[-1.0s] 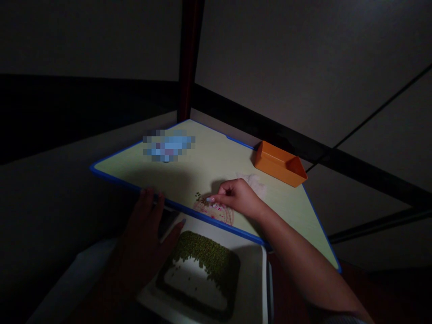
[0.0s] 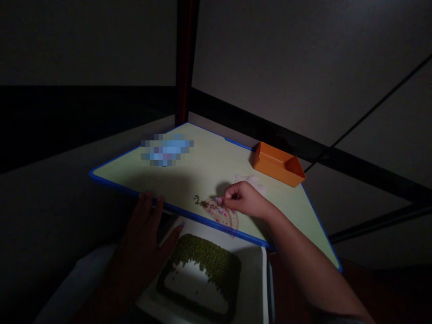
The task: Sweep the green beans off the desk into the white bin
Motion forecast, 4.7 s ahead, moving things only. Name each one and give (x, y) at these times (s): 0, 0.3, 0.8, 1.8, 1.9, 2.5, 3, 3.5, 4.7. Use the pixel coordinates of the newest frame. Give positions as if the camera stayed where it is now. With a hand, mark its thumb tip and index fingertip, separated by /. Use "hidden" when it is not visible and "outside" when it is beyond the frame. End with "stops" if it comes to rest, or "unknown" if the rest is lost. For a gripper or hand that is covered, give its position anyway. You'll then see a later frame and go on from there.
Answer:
pink transparent protractor: (221, 214) (227, 215) (228, 214) (228, 210) (228, 210) (227, 209) (228, 209) (221, 201) (215, 202)
left hand: (179, 226)/(160, 200) (179, 226)/(161, 200) (178, 226)/(161, 199) (179, 227)/(161, 200) (179, 228)/(161, 200) (180, 227)/(161, 200) (173, 229)/(163, 200) (170, 229)/(160, 198) (169, 230)/(159, 197)
right hand: (218, 203)/(231, 208) (224, 203)/(236, 208) (225, 203)/(236, 208) (226, 199)/(236, 205) (226, 199)/(236, 205) (226, 197)/(236, 204) (228, 196)/(239, 201) (220, 189)/(230, 195) (210, 194)/(224, 196)

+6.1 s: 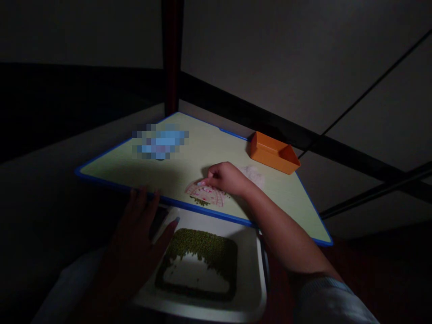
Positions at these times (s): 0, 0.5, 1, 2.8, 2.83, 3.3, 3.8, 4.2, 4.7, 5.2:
pink transparent protractor: (206, 193) (205, 199) (210, 196) (223, 191) (225, 190) (248, 194) (245, 195) (245, 194) (248, 197) (244, 203)
small pile of green beans: (200, 201) (202, 207) hidden (221, 199) stops
left hand: (174, 222)/(159, 194) (174, 223)/(157, 195) (174, 224)/(158, 195) (183, 223)/(165, 191) stops
right hand: (201, 183)/(212, 185) (198, 189)/(211, 191) (205, 186)/(218, 188) (218, 180)/(227, 185) (219, 180)/(228, 185) (241, 189)/(245, 188) (239, 189)/(245, 189) (239, 189)/(244, 188) (240, 194)/(246, 190) (237, 198)/(244, 197)

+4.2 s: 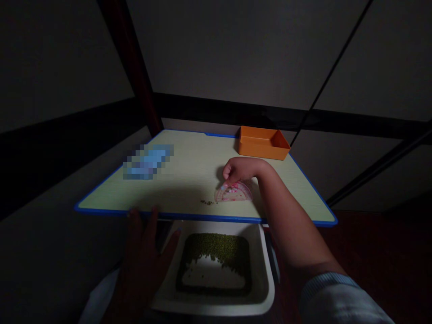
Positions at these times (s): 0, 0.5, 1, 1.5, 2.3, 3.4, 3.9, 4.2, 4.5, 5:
pink transparent protractor: (233, 192) (235, 194) (232, 202) (230, 198) (226, 201) (229, 195) (235, 187) (236, 183) (236, 180) (234, 186)
right hand: (226, 189)/(232, 186) (227, 194)/(233, 188) (224, 198)/(231, 196) (225, 195)/(231, 195) (221, 195)/(227, 196) (226, 187)/(230, 189) (233, 181)/(234, 183) (236, 176)/(236, 178) (235, 174)/(237, 176) (231, 181)/(235, 181)

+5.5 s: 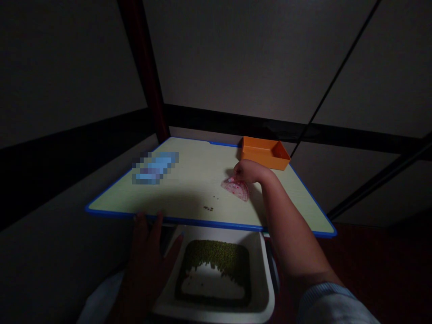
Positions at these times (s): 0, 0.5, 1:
pink transparent protractor: (237, 189) (221, 207) (233, 191)
small pile of green beans: (209, 208) (208, 209) (215, 193)
right hand: (234, 180)/(238, 182) (218, 199)/(223, 200) (232, 181)/(237, 184)

